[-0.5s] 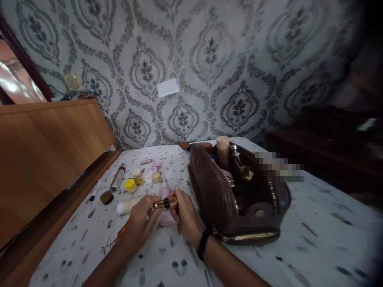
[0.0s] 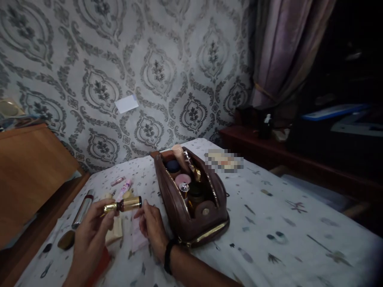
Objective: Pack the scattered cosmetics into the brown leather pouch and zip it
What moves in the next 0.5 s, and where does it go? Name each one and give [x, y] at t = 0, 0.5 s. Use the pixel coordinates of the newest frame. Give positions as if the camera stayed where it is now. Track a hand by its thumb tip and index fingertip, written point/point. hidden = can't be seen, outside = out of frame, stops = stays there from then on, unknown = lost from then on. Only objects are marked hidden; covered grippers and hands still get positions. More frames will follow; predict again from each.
small gold perfume bottle with dark collar: [123, 206] [169, 159]
left hand: [113, 209]/[113, 201] [166, 156]/[163, 156]
right hand: [146, 197]/[136, 217] [139, 204]/[131, 226]

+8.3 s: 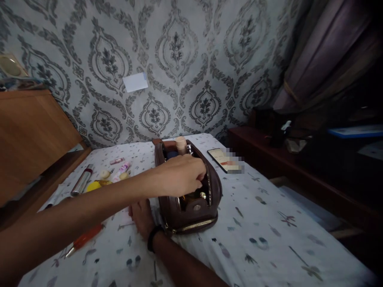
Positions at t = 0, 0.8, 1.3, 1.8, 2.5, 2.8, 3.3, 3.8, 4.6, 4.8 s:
orange teardrop bottle: [86, 238] [86, 238] [85, 231] [92, 226] [93, 222] [96, 214] [110, 200] [136, 195] [186, 186] [184, 193]
left hand: [195, 182]/[198, 185] [70, 230]/[75, 230] [74, 244]/[76, 243] [83, 229]/[89, 222] [78, 221]/[85, 215] [80, 213]/[82, 211] [97, 194]/[99, 189] unknown
right hand: [132, 196]/[126, 206] [125, 190]/[123, 205] [118, 197]/[118, 211] [107, 219]/[104, 220] [108, 210]/[109, 222] [104, 212]/[109, 210] [125, 193]/[117, 200] [127, 190]/[118, 201] stops

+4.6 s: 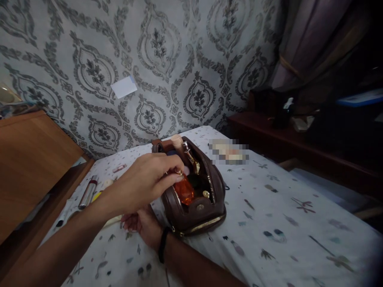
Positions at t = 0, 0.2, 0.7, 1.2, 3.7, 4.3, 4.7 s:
orange teardrop bottle: [183, 187] [183, 195] hidden hidden hidden hidden hidden
left hand: [181, 173]/[183, 178] [183, 183]/[183, 188] [180, 193]/[178, 201] [178, 192]/[177, 199] [122, 239]/[138, 233] [103, 207]/[111, 201] [140, 221]/[136, 203]
right hand: [129, 199]/[123, 212] [128, 200]/[123, 212] [129, 198]/[124, 209] [129, 203]/[124, 213] [123, 203]/[126, 205] [132, 194]/[134, 202] [134, 198]/[135, 199]

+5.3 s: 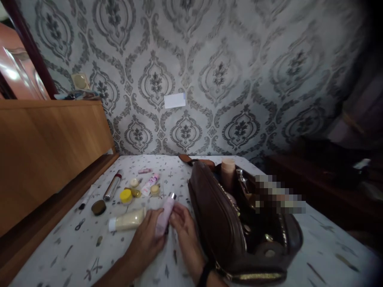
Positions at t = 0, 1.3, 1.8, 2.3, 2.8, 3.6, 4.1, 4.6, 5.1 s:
pink tube with silver cap: [165, 215] [204, 258] [226, 275] [179, 209] [188, 217] [172, 234] [167, 231] [164, 224] [165, 229]
left hand: [160, 235]/[165, 210] [178, 242]/[183, 242] [179, 265]/[184, 259] [172, 221]/[169, 209] [174, 218]/[173, 214] [160, 203]/[163, 200] [156, 200]/[156, 197] [154, 200]/[154, 190] [151, 198]/[154, 193]
right hand: [170, 212]/[173, 203] [217, 259]/[204, 238] outside/[226, 254] [170, 223]/[171, 215] [179, 224]/[176, 216] [177, 219]/[165, 232] [175, 220]/[165, 226] [163, 246]/[162, 219] [167, 231]/[160, 227]

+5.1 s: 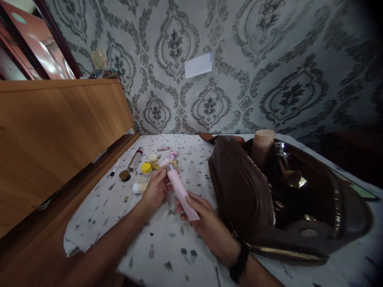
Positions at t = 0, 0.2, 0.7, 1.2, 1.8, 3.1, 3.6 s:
pink tube with silver cap: [182, 194] [183, 195] [183, 197] [180, 201] [183, 206] hidden [379, 142]
left hand: [169, 168]/[172, 165] [171, 170]/[171, 166] [171, 170]/[170, 168] [172, 172]/[169, 170] [178, 179]/[182, 178] [281, 163]/[285, 163] [263, 175]/[268, 172]

